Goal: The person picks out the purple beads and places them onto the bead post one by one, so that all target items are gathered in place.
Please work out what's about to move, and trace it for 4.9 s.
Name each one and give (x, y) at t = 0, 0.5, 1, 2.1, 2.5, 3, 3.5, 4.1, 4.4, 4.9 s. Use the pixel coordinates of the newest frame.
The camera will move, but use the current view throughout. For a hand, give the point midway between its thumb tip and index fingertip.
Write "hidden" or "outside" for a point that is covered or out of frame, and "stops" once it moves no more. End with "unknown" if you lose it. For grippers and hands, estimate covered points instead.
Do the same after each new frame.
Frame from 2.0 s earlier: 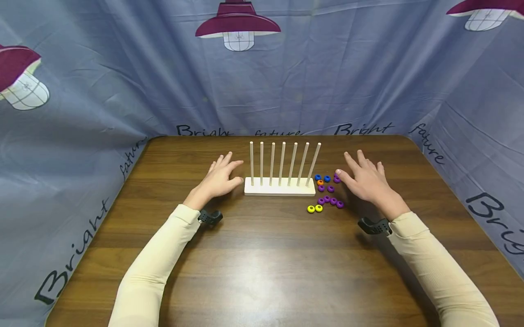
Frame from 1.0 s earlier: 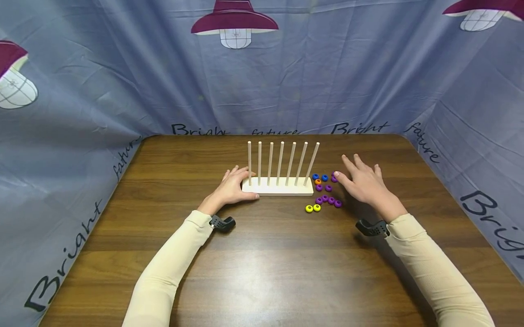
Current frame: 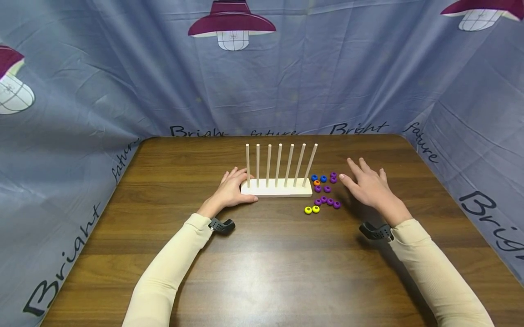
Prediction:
right hand: (350, 166) (353, 169) (356, 172) (356, 177) (347, 186) (345, 191) (339, 203) (340, 206) stops

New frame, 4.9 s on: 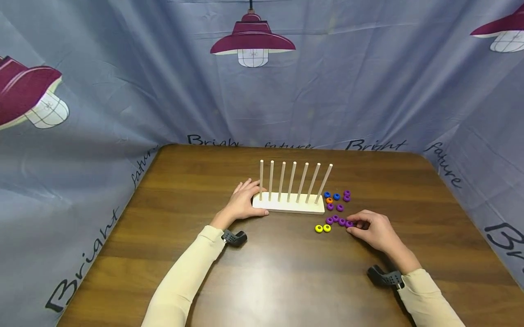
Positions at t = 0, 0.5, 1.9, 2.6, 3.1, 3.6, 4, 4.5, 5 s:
purple bead: (349, 223) (350, 221) (348, 186) (345, 161) (336, 158) (335, 157) (334, 158) (332, 161) (330, 165)
right hand: (353, 226) (356, 223) (352, 188) (349, 162) (340, 159) (339, 158) (339, 160) (337, 162) (335, 167)

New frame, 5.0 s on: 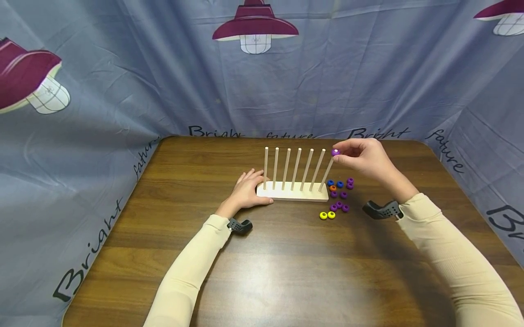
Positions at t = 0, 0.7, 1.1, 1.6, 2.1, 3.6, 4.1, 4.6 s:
purple bead: (335, 153) (335, 153) (320, 189) stops
right hand: (340, 154) (340, 155) (341, 154) (344, 157) (355, 162) (362, 200) (357, 205) (355, 206)

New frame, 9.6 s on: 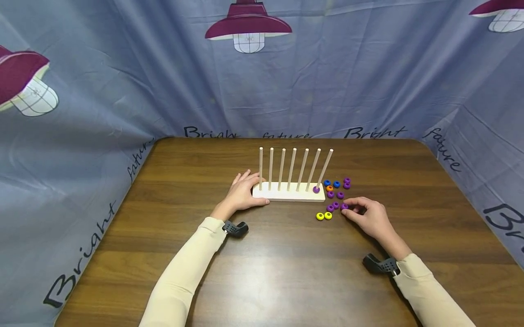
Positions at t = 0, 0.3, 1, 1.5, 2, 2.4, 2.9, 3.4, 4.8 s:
purple bead: (345, 206) (345, 206) (350, 181) (347, 155) (338, 146) (334, 147) (331, 151) (330, 154) (328, 161)
right hand: (349, 209) (351, 208) (356, 183) (352, 157) (343, 148) (338, 149) (335, 154) (334, 157) (332, 164)

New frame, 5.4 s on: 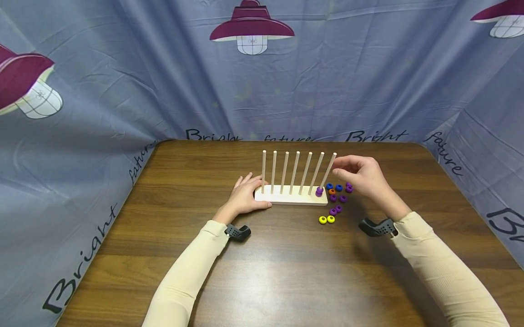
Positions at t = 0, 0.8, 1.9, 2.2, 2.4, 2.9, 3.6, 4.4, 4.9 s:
right hand: (339, 168) (347, 181) (346, 193) (348, 194) stops

